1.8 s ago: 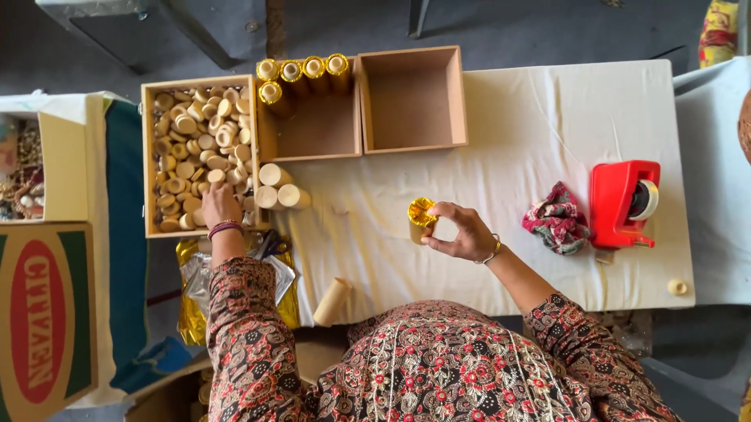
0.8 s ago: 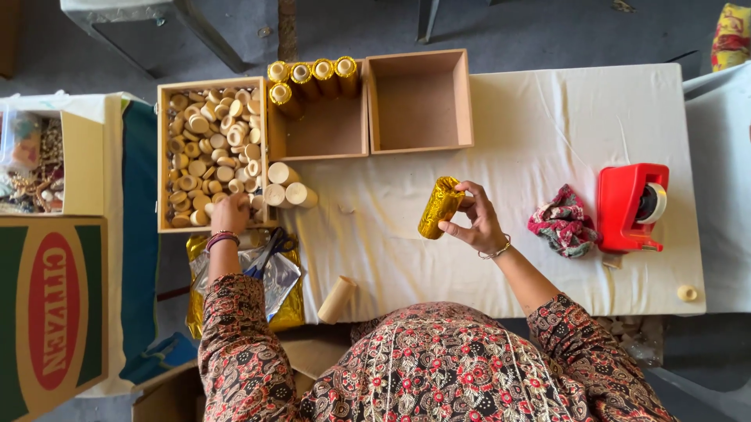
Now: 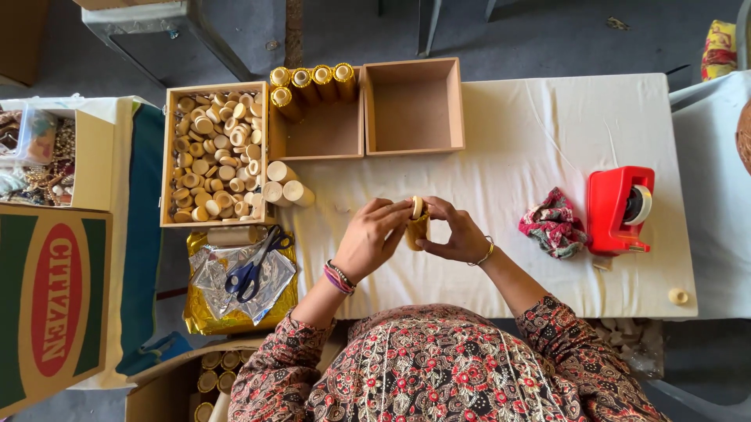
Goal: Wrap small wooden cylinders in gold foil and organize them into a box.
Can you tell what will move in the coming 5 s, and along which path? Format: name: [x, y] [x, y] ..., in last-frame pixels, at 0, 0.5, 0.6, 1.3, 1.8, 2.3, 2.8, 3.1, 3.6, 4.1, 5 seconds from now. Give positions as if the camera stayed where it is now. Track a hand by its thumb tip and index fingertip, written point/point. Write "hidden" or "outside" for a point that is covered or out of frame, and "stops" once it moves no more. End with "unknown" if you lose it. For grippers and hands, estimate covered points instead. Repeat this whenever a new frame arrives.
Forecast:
gold foil-wrapped cylinder: [417, 227] [418, 226] [418, 226] [420, 225] [421, 229] [408, 205] [345, 135] [321, 111] [314, 100] [305, 104] [305, 104]
round wooden cap: [417, 207] [415, 212] [412, 213] [423, 220] [416, 207] [411, 198] [345, 128] [318, 105] [310, 95] [302, 98] [302, 98]
left hand: [404, 224]/[412, 210] [414, 221]/[410, 202] [410, 220]/[410, 202] [413, 230]/[416, 212] [413, 228]/[422, 217] [386, 202]/[384, 174] [382, 227]/[371, 207] [386, 237]/[376, 209] [389, 241]/[379, 215] [392, 238]/[380, 211] [362, 211]/[358, 198]
right hand: [420, 245]/[425, 197] [419, 243]/[426, 193] [420, 244]/[426, 196] [418, 245]/[428, 198] [417, 247]/[427, 204] [407, 229]/[416, 187] [340, 155]/[354, 128] [315, 126]/[334, 109] [309, 120]/[333, 102] [315, 128]/[333, 116] outside

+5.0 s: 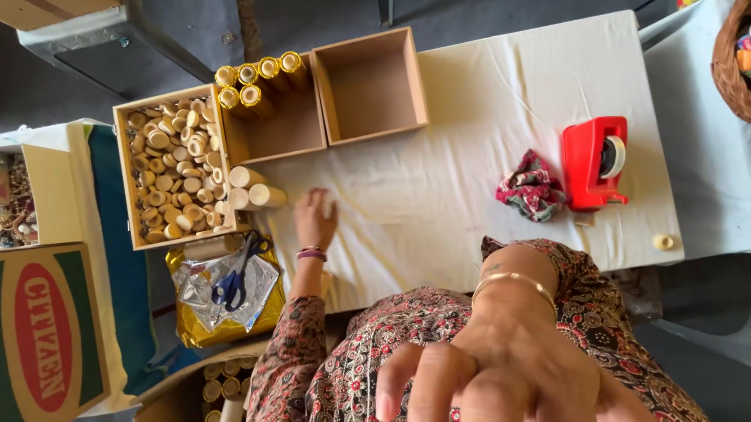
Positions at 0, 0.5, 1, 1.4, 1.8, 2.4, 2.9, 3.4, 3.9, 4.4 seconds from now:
wooden cylinder: [266, 196] [268, 203] [348, 222] [383, 228] [377, 231] [374, 236] [366, 231] [371, 230] [378, 227] [380, 229]
left hand: [334, 204]/[327, 192] [272, 209]/[255, 188] [341, 226]/[326, 211] [209, 268]/[201, 269] [214, 275]/[207, 278] [169, 331]/[130, 342] [214, 395]/[194, 402] [197, 334]/[188, 330] [212, 277]/[208, 279] [170, 297]/[163, 298]
right hand: outside outside [380, 241]/[383, 198] [391, 236]/[382, 214] [385, 238]/[375, 217] [385, 243]/[377, 222] [382, 236]/[370, 215] [384, 237]/[375, 215] [388, 236]/[380, 212] [388, 237]/[382, 213]

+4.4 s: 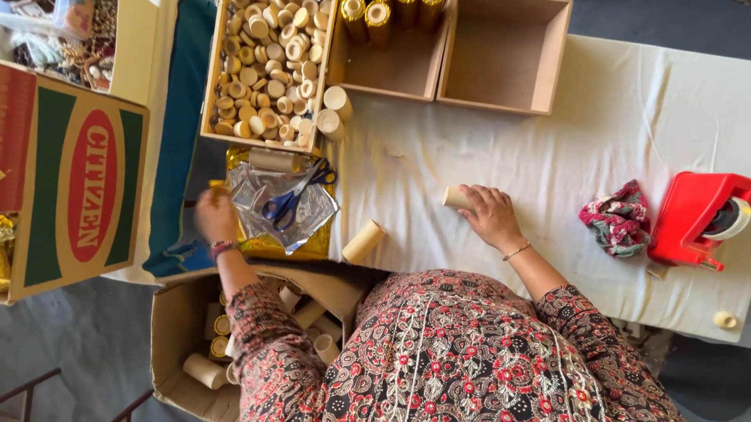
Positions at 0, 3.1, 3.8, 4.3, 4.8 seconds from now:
gold and silver foil sheet: hidden [248, 77] [522, 116] [528, 135] [514, 137]
gold and silver foil sheet: hidden [298, 143] [393, 194] [378, 160] [349, 166]
gold and silver foil sheet: hidden hidden [426, 151] [453, 140] [449, 128]
small gold foil scrap: hidden [321, 92] [272, 108] stops
left hand: [225, 190]/[218, 189] [293, 171]/[279, 153] [379, 207]/[396, 185] [354, 167]/[353, 157] [381, 190]/[377, 155]
right hand: [460, 211]/[463, 185] [457, 202]/[465, 169] [480, 146]/[485, 134] [494, 162]/[496, 152] [466, 175]/[475, 152]

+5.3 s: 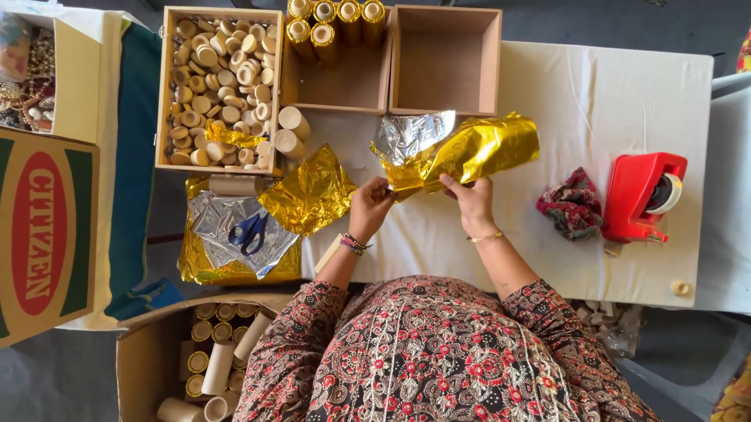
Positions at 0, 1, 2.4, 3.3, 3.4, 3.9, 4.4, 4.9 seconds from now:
gold and silver foil sheet: [487, 147] [505, 153] [505, 153] [505, 153] [505, 153] [507, 144] [456, 175] [405, 195]
gold and silver foil sheet: [413, 135] [405, 157] [342, 153] [257, 201] [250, 202] [238, 199] [235, 206] [235, 206]
crumpled gold foil piece: [405, 176] [317, 197] hidden hidden hidden hidden hidden hidden
left hand: [396, 194]/[393, 188] [295, 197]/[269, 170] [282, 225]/[261, 208] [247, 225]/[229, 210] [275, 218]/[262, 198] [266, 207]/[245, 199] [412, 188]/[398, 169] [389, 203]/[382, 185]
right hand: [442, 175]/[453, 163] [432, 187]/[425, 155] [367, 164]/[368, 151] [308, 242]/[277, 234] [318, 248]/[297, 238] [490, 172]/[521, 154] [449, 201]/[444, 190] [418, 214]/[418, 192]

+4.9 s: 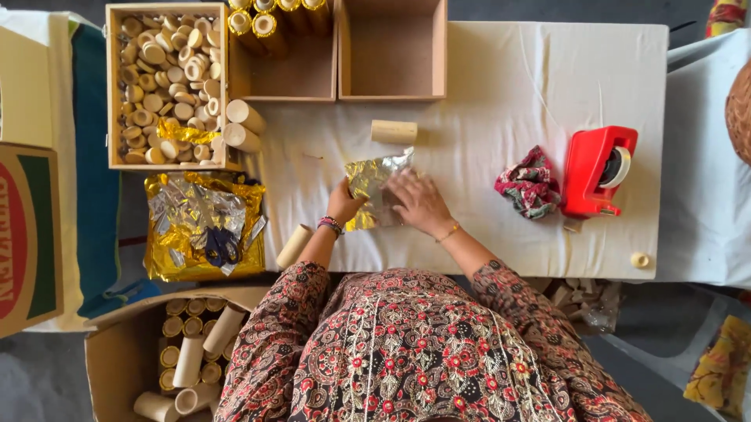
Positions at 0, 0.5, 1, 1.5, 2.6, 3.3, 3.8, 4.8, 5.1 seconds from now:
wooden cylinder: [394, 132] [394, 132] [393, 135] [376, 183] [372, 188] [373, 184] [368, 185] stops
gold and silver foil sheet: [378, 188] [372, 178] [375, 182] [386, 168] [388, 158] [386, 160] [384, 159] [382, 155] [383, 152]
left hand: [363, 195]/[355, 178] [383, 209]/[358, 167] [367, 188]/[362, 154] [375, 216]/[371, 151] [357, 201]/[356, 197] [354, 185]/[354, 179] [353, 182]/[355, 176] [359, 191]/[358, 172] [360, 186]/[358, 168]
right hand: [392, 207]/[391, 184] [393, 206]/[404, 170] [404, 152]/[405, 122] [397, 198]/[388, 170] [385, 200]/[380, 172] [409, 195]/[403, 173] [390, 191]/[393, 170] [368, 182]/[370, 171] [375, 178]/[375, 162]

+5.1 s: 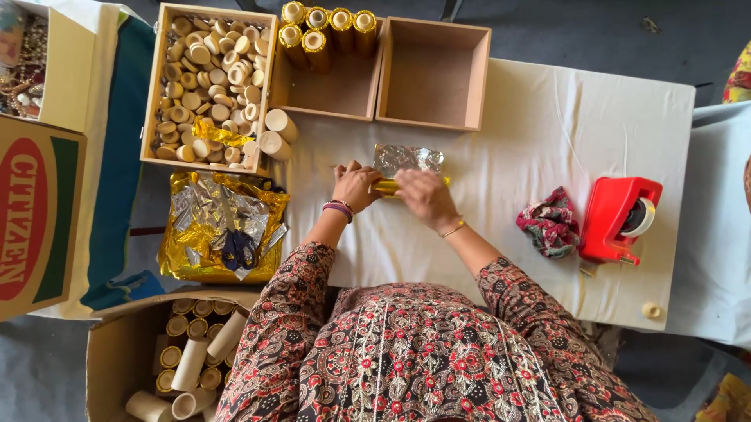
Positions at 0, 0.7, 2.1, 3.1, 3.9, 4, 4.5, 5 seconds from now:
wooden cylinder: [391, 186] [392, 178] [406, 159] [412, 189] [412, 207] [412, 206] [411, 206] [412, 198]
gold and silver foil sheet: [408, 165] [410, 169] [409, 155] [412, 186] [410, 204] [410, 204] [409, 204] [411, 195]
left hand: [381, 196]/[381, 179] [380, 199]/[376, 168] [401, 185]/[394, 183] [409, 195]/[417, 177] [404, 194]/[409, 191] [404, 194]/[408, 190] [407, 202]/[407, 192] [398, 192]/[398, 178]
right hand: [399, 188]/[399, 173] [401, 176]/[390, 165] [443, 178]/[450, 163] [416, 214]/[426, 184] [412, 227]/[414, 198] [411, 226]/[412, 199] [410, 225]/[412, 199] [409, 216]/[416, 196]

